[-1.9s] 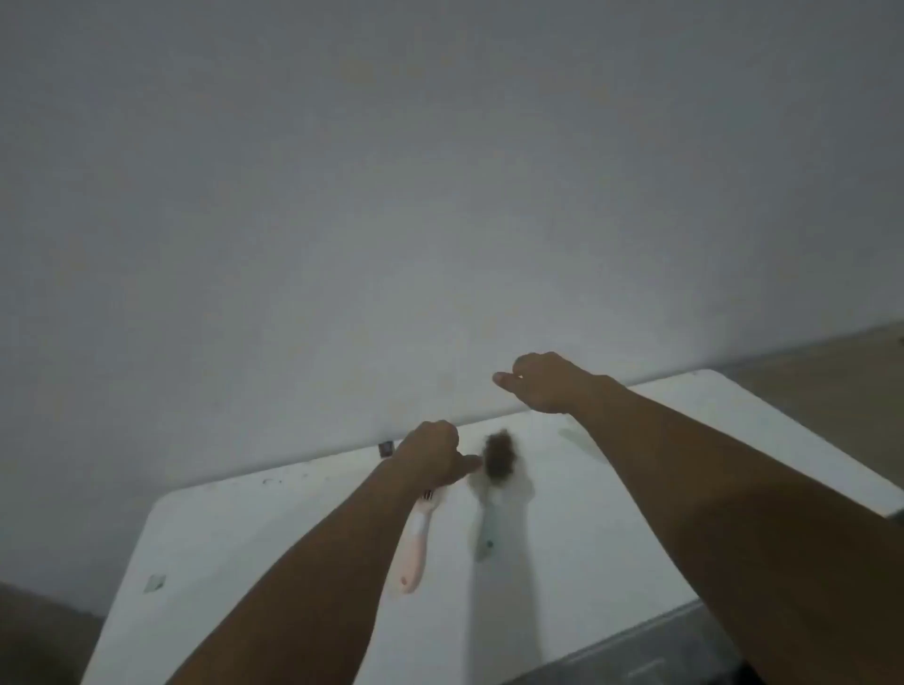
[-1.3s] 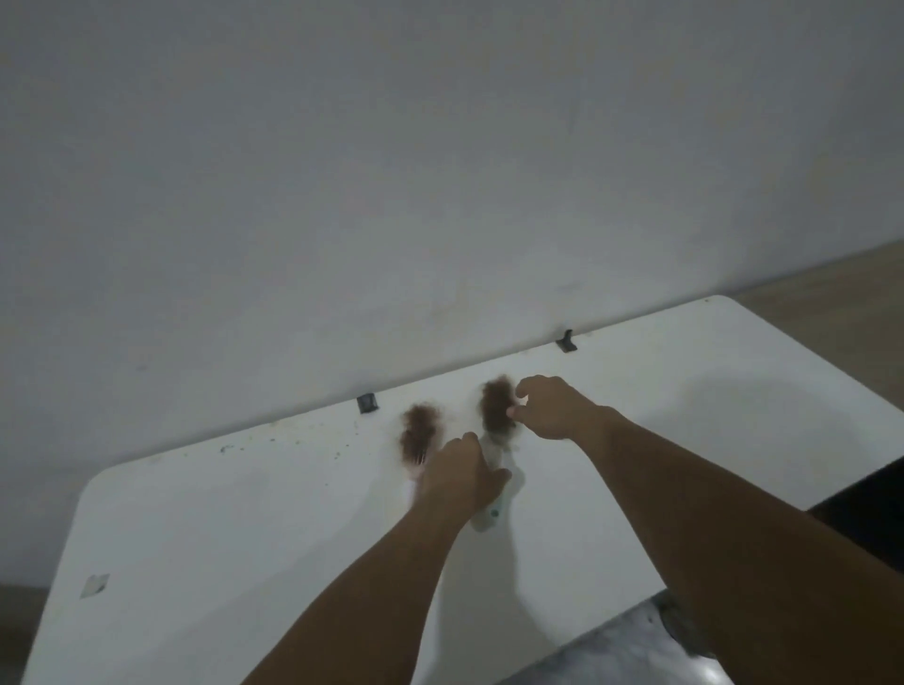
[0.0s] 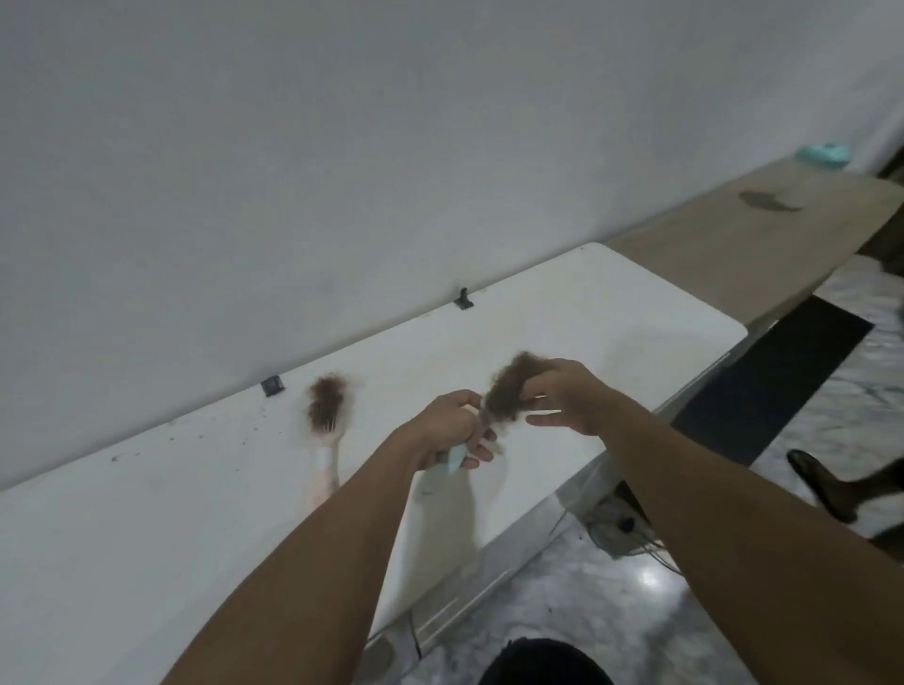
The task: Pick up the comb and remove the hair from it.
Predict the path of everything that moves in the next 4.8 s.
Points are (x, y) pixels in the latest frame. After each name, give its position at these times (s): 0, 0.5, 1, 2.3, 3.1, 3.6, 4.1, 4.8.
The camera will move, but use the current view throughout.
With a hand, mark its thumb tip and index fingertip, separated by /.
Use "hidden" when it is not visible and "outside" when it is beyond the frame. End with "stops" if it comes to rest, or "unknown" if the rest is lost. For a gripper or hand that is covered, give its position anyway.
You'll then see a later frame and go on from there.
mint green comb: (484, 421) (565, 459) (632, 534) outside outside outside outside outside
clump of brown hair: (514, 386) (600, 427) (660, 518) outside outside outside outside outside
left hand: (473, 443)/(491, 423) (584, 449)/(575, 464) (637, 535)/(627, 546) outside outside outside outside outside
right hand: (524, 399)/(519, 385) (615, 440)/(606, 427) (682, 531)/(662, 508) outside outside outside outside outside

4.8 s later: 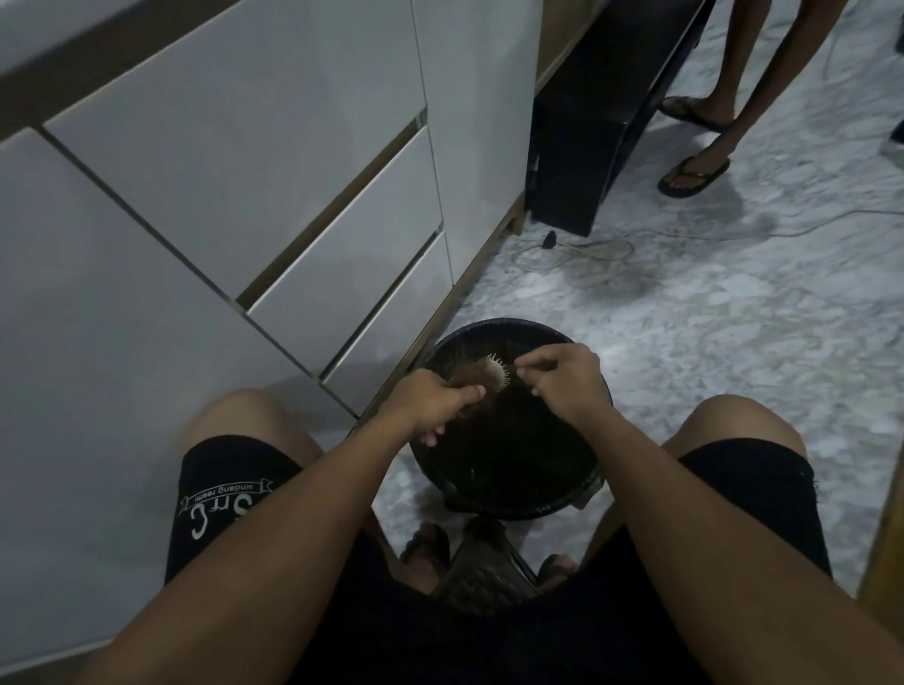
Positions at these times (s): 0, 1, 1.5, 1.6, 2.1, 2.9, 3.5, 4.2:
clump of brown hair: (483, 377) (492, 394) (483, 399) (487, 404) (486, 381) (489, 375) (496, 373) (497, 369)
left hand: (482, 387)/(456, 415) (488, 406)/(455, 407) (491, 411)/(454, 412) (495, 414)/(458, 412) (467, 397)/(440, 418) (473, 386)/(450, 415) (474, 387)/(446, 412) (464, 384)/(437, 407)
right hand: (523, 369)/(517, 365) (516, 373)/(507, 367) (490, 396)/(479, 370) (492, 394)/(483, 383) (518, 372)/(513, 353) (490, 394)/(483, 363) (517, 389)/(502, 352) (514, 382)/(518, 346)

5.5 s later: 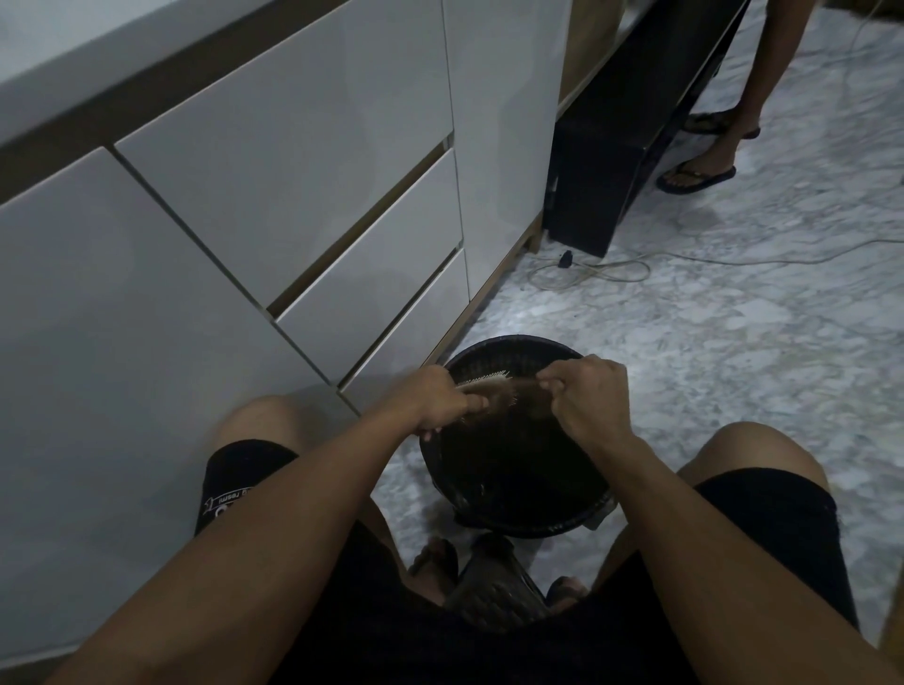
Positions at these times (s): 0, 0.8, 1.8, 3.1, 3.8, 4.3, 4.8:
clump of brown hair: (514, 397) (516, 403) (511, 396) (509, 397) (511, 409) stops
left hand: (483, 400)/(453, 416) (487, 399)/(469, 418) (480, 391)/(461, 415) (493, 398)/(474, 391) (478, 407)/(465, 399) (479, 409)/(467, 421) (487, 420)/(468, 421)
right hand: (554, 384)/(537, 379) (542, 376)/(533, 380) (504, 414)/(505, 374) (506, 410)/(544, 340) (542, 402)/(540, 404) (505, 399)/(490, 385) (518, 401)/(505, 378)

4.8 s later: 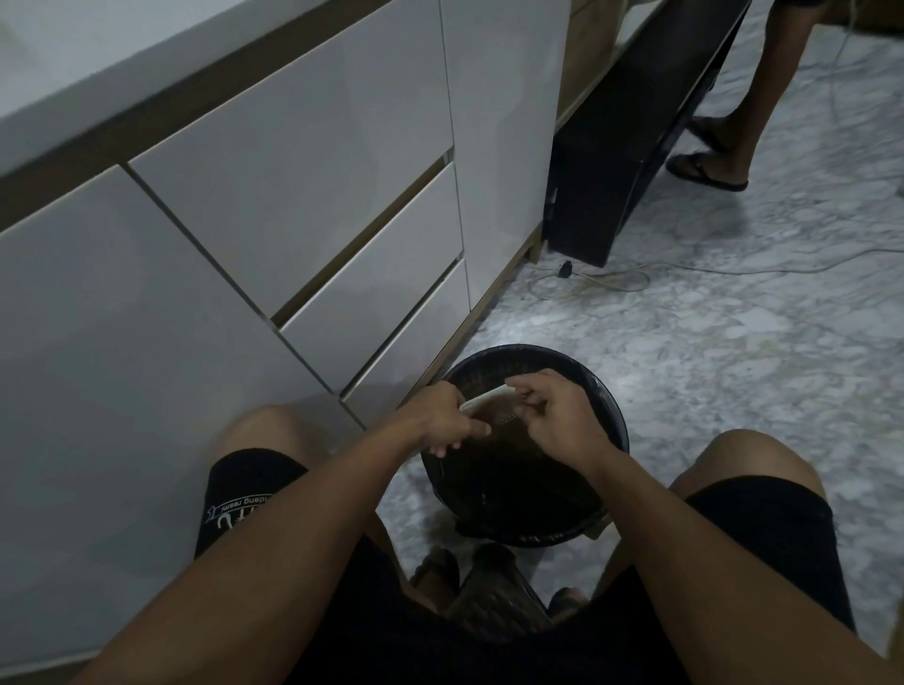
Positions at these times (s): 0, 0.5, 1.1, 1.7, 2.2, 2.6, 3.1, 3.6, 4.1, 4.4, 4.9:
mint green comb: (465, 407) (465, 410) (460, 403) (458, 394) (457, 391) (464, 383) (457, 381) (468, 379) (474, 378) (480, 384) (471, 390)
clump of brown hair: (504, 418) (513, 424) (513, 418) (509, 404) (514, 406) (506, 401) (510, 398) (519, 411) (515, 427) (519, 434) (525, 412)
left hand: (487, 428)/(468, 429) (483, 432)/(465, 431) (486, 414)/(463, 428) (482, 406)/(455, 422) (483, 407)/(455, 415) (481, 394)/(472, 391) (473, 382)/(464, 393) (485, 378)/(480, 380) (469, 375)/(474, 388) (476, 388)/(487, 397) (470, 392)/(474, 401)
right hand: (518, 410)/(504, 386) (524, 384)/(519, 387) (519, 391)/(511, 386) (504, 408)/(501, 366) (542, 385)/(536, 377) (500, 405)/(496, 381) (523, 404)/(535, 351) (534, 379)/(526, 373) (507, 406)/(527, 361) (504, 402)/(540, 358) (534, 385)/(543, 365)

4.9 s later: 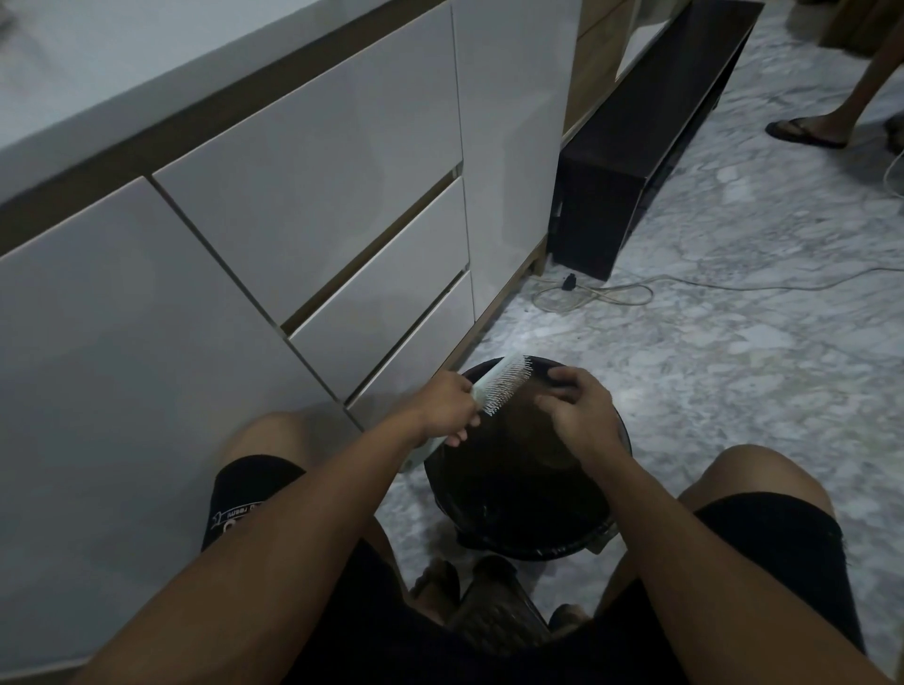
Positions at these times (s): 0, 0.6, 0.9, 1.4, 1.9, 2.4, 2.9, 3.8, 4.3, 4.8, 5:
mint green comb: (476, 401) (485, 406) (490, 402) (488, 401) (486, 410) (476, 400) (457, 407) (461, 412) (471, 418) (485, 429) (482, 433)
clump of brown hair: (530, 424) (542, 426) (536, 432) (532, 441) (537, 445) (534, 431) (536, 438) (530, 428) hidden hidden hidden
left hand: (475, 403)/(479, 412) (482, 412)/(488, 416) (488, 407)/(494, 414) (487, 401)/(491, 412) (480, 414)/(487, 420) (470, 406)/(469, 420) (459, 393)/(466, 402) (463, 409)/(467, 408) (478, 417)/(481, 416) (486, 441)/(497, 431) (488, 443)/(496, 435)
right hand: (539, 397)/(548, 377) (558, 387)/(557, 384) (531, 401)/(554, 368) (527, 405)/(525, 391) (556, 399)/(552, 420) (551, 385)/(545, 407) (548, 398)/(538, 416) (548, 396)/(538, 398) (555, 403)/(560, 371) (510, 418)/(515, 404) (510, 424)/(506, 397)

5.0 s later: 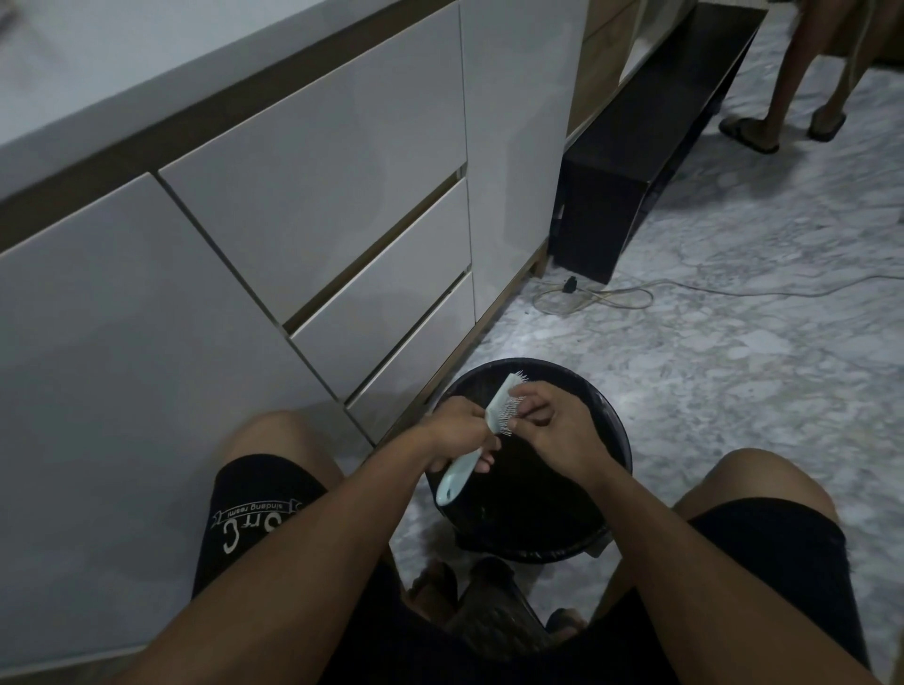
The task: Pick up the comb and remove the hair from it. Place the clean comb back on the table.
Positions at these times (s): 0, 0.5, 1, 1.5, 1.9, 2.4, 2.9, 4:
mint green comb: (483, 435) (479, 440) (469, 421) (442, 304) (267, 48) outside outside outside
left hand: (489, 445)/(497, 438) (484, 455)/(491, 447) (471, 437)/(479, 427) (441, 340)/(444, 333) (299, 109)/(315, 65) outside outside outside
right hand: (511, 426)/(508, 399) (532, 399)/(534, 400) (548, 393)/(550, 381) (504, 233)/(510, 226) outside outside outside outside

